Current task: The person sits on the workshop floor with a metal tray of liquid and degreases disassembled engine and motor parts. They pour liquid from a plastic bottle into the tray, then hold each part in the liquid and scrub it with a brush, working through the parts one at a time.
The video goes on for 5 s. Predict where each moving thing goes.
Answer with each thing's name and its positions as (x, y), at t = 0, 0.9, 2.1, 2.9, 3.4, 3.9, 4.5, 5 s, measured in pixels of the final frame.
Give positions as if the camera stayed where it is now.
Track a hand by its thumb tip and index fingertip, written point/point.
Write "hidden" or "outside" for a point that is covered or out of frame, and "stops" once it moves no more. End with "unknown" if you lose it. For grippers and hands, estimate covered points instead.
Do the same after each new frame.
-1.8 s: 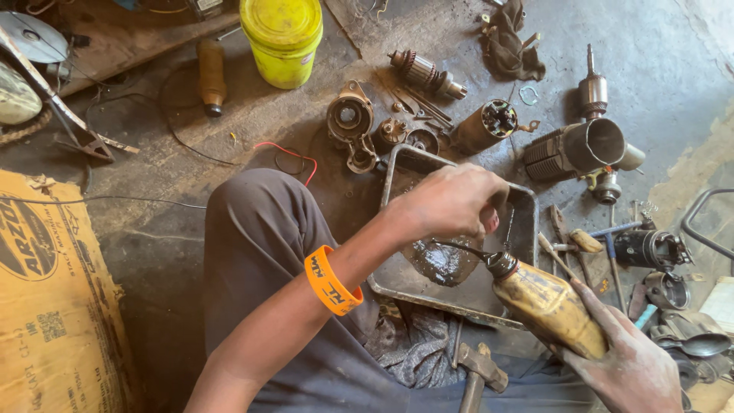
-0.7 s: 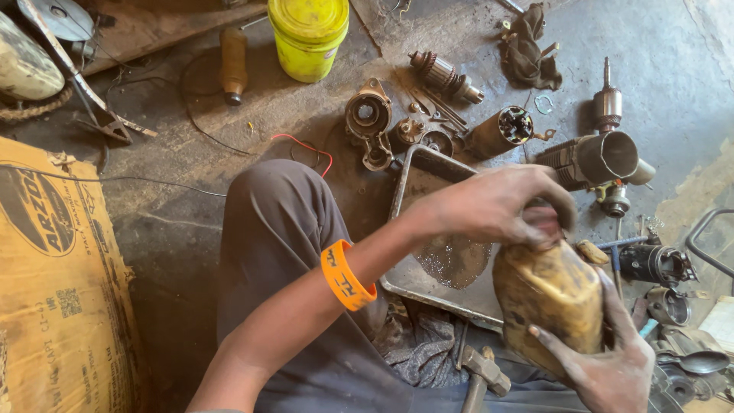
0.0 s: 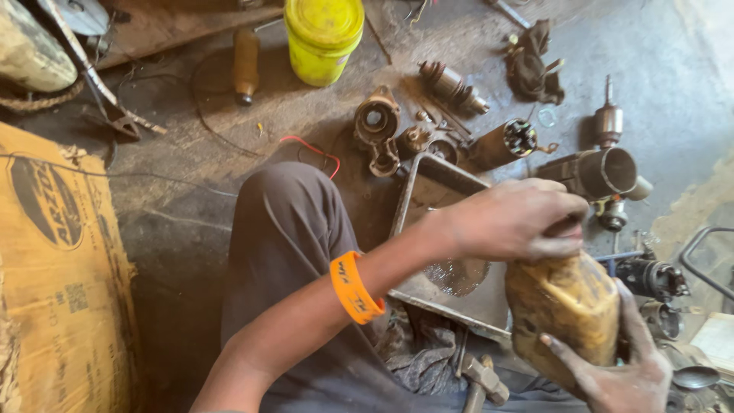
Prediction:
dirty yellow plastic oil bottle: (562, 315) (497, 224) outside outside stops
dark red bottle cap: (562, 233) hidden outside hidden hidden hidden outside outside
small pale-handled brush: hidden hidden hidden hidden hidden outside (582, 312) (564, 305)
left hand: (587, 253)/(587, 225) (552, 150)/(556, 118) (405, 49)/outside (439, 91)/(449, 51) (453, 215)/(461, 201) (449, 221)/(455, 211) (422, 139)/(419, 132) (390, 129)/(418, 118)
right hand: (549, 340)/(615, 281) (496, 247)/(546, 183) (180, 9)/outside (547, 320)/(545, 307) outside outside (553, 329)/(580, 316) (556, 334)/(568, 311)

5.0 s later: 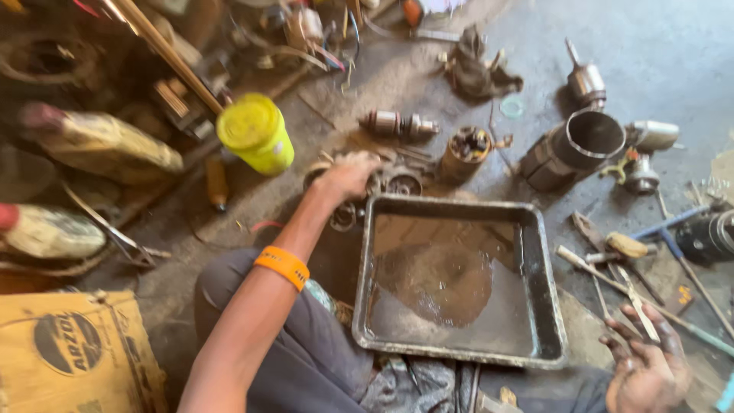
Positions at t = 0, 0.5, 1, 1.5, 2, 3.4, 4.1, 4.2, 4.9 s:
cast metal starter motor housing: (333, 189) (335, 196) (321, 186) (450, 251) (432, 243) (408, 240) (412, 218) (410, 221) (409, 214)
small pale-handled brush: (637, 305) (643, 303) (641, 304) (652, 307) (614, 283) (498, 257) (497, 266) (497, 263) (485, 253)
left hand: (365, 184)/(387, 163) (351, 174)/(336, 153) (339, 156)/(314, 125) (456, 214)/(426, 213) (423, 213)/(394, 222) (423, 228)/(403, 207) (430, 219)/(417, 203) (431, 223)/(419, 204) (434, 209)/(410, 196)
right hand: (640, 347)/(645, 312) (652, 342)/(656, 315) (647, 343)/(650, 309) (680, 359)/(664, 323) (618, 322)/(626, 327) (497, 284)/(505, 262) (506, 290)/(509, 267) (504, 285)/(508, 262) (494, 286)/(488, 266)

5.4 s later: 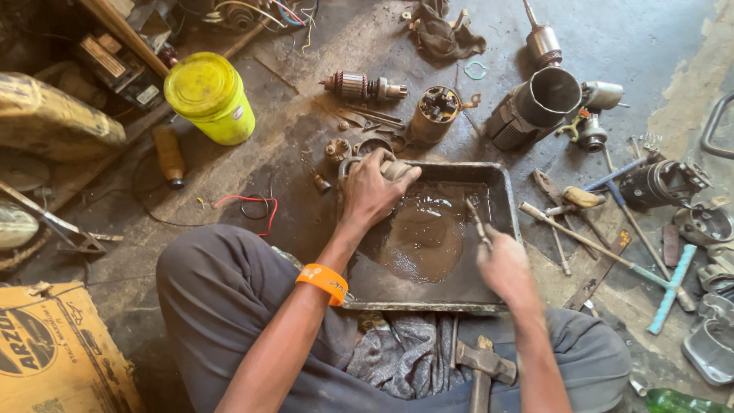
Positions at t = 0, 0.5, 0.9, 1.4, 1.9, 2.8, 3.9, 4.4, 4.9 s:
cast metal starter motor housing: (390, 173) (396, 183) (395, 184) (393, 185) (391, 185) (391, 193) (395, 184) (399, 193) (408, 194)
small pale-handled brush: (478, 224) (397, 242) (397, 242) (416, 234) (402, 236) (412, 239) (468, 213) (404, 234) (398, 234)
left hand: (417, 171)/(390, 162) (420, 169)/(405, 172) (417, 162)/(404, 175) (413, 156)/(408, 167) (415, 161)/(411, 172) (422, 167)/(403, 180) (402, 193)/(374, 176) (396, 192)/(386, 172) (400, 187)/(394, 175)
right hand: (475, 239)/(475, 220) (417, 255)/(408, 232) (413, 257)/(404, 240) (438, 261)/(426, 239) (425, 256)/(417, 239) (440, 255)/(432, 241) (469, 227)/(466, 215) (422, 246)/(407, 226) (419, 249)/(408, 233)

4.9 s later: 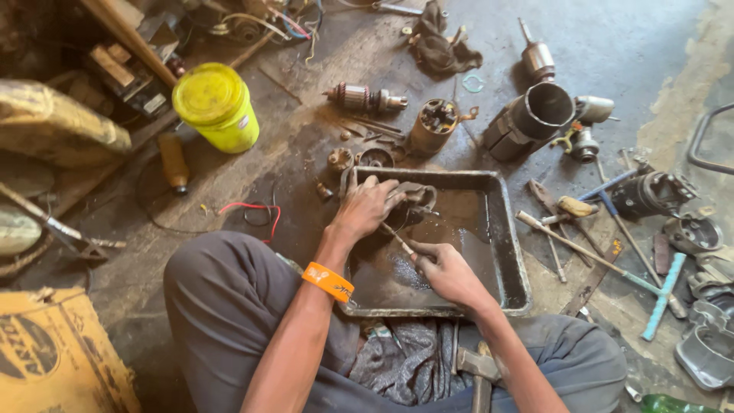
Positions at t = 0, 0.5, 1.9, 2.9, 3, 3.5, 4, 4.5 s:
cast metal starter motor housing: (409, 203) (415, 209) (418, 211) (398, 197) (390, 199) (384, 196) (388, 190) (393, 194)
small pale-handled brush: (400, 242) (404, 243) (411, 246) (471, 235) (474, 225) (446, 235) (401, 242) (415, 232)
left hand: (401, 196)/(395, 184) (408, 203)/(405, 190) (411, 205)/(411, 193) (425, 182)/(412, 175) (413, 175)/(399, 171) (397, 168)/(383, 171) (403, 172)/(391, 177) (405, 176)/(394, 177)
right hand: (421, 257)/(410, 241) (423, 257)/(410, 238) (441, 266)/(432, 254) (486, 261)/(481, 240) (478, 243)/(479, 227) (459, 252)/(458, 234) (411, 254)/(406, 236) (427, 258)/(420, 237)

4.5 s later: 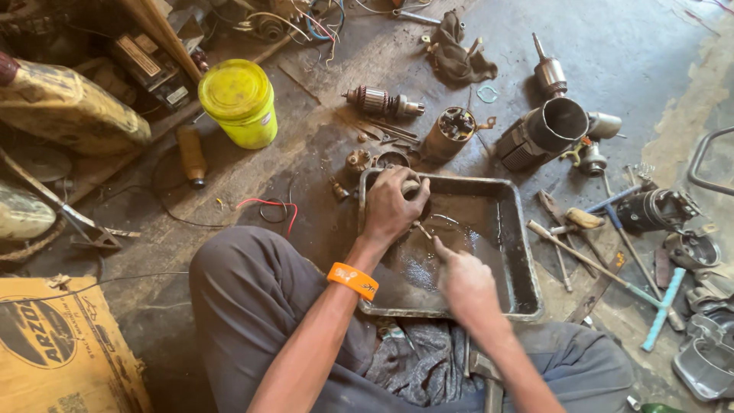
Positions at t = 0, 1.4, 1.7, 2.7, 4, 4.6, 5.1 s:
cast metal starter motor housing: (413, 197) (406, 211) (417, 207) (425, 204) (424, 205) (420, 202) (413, 201)
left hand: (426, 181)/(414, 182) (409, 212)/(387, 193) (418, 209)/(399, 186) (425, 207)/(403, 186) (424, 202)/(397, 179) (419, 203)/(391, 179) (414, 198)/(396, 185)
right hand: (440, 262)/(434, 242) (439, 263)/(433, 249) (429, 263)/(425, 246) (439, 262)/(434, 242) (429, 252)/(425, 236) (443, 261)/(438, 244) (452, 260)/(445, 239)

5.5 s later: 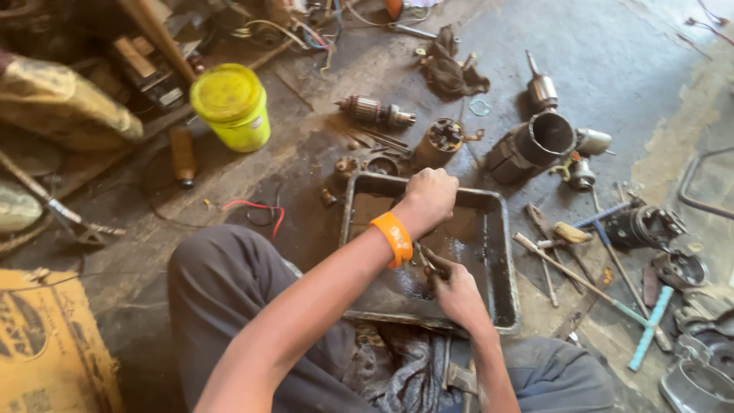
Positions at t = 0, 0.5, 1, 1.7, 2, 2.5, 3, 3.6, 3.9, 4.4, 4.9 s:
small pale-handled brush: (424, 258) (446, 254) (447, 265) (423, 262) (421, 253) (437, 243) (419, 251) (417, 245) (420, 243) (425, 256) (420, 256)
left hand: (444, 207)/(440, 196) (447, 225)/(433, 195) (431, 215)/(423, 177) (440, 219)/(446, 191) (439, 216)/(443, 187) (439, 221)/(444, 197) (438, 218)/(442, 194) (438, 214)/(441, 190) (439, 215)/(440, 191) (441, 223)/(446, 197) (441, 220)/(445, 195)
right hand: (432, 272)/(428, 252) (459, 268)/(455, 254) (456, 281)/(459, 258) (439, 280)/(433, 268) (430, 275)/(429, 260) (439, 267)/(433, 242) (428, 260)/(424, 242) (431, 255)/(425, 243) (426, 245)/(424, 234) (422, 245)/(417, 237) (434, 268)/(430, 255)

